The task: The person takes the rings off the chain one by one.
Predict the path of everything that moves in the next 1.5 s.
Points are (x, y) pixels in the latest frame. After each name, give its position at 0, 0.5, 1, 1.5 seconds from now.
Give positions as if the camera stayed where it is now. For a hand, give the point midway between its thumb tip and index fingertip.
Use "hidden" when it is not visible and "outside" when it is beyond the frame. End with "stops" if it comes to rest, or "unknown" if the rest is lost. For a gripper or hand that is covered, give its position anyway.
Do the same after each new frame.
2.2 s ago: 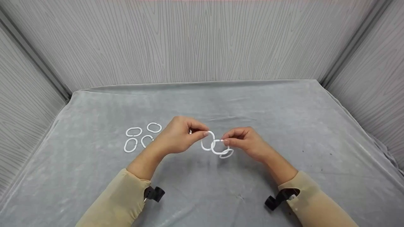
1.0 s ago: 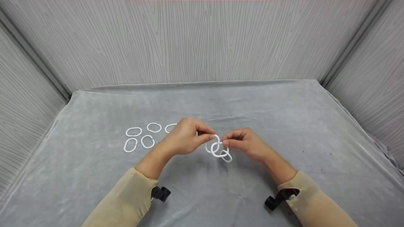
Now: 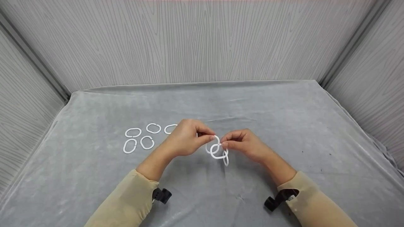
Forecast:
white plastic C-ring: (213, 144) (208, 140) (201, 133) (199, 122)
left hand: (213, 135) (208, 131) (200, 123) (196, 113)

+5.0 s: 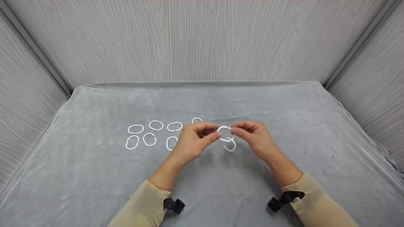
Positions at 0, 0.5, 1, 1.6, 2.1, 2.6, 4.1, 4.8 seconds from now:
white plastic C-ring: (225, 134) (225, 134) (222, 131) (219, 126) (222, 127) (221, 127) (216, 134) (216, 139)
white plastic C-ring: (229, 144) (229, 144) (225, 141) (222, 137) (224, 139) (225, 139) (226, 138) (226, 141)
left hand: (219, 129) (218, 131) (214, 128) (210, 123) (213, 124) (212, 124) (210, 126) (212, 130)
right hand: (228, 126) (228, 126) (228, 126) (222, 134) (219, 136) (221, 137) (226, 130) (225, 132)

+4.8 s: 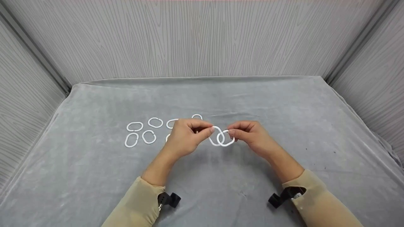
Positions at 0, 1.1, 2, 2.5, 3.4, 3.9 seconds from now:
white plastic C-ring: (216, 136) (216, 139) (210, 138) (209, 141) (207, 137) (206, 137)
white plastic C-ring: (226, 138) (225, 143) (229, 134) (230, 133) (227, 128) (226, 129)
right hand: (225, 129) (222, 133) (228, 126) (230, 125) (225, 119) (224, 120)

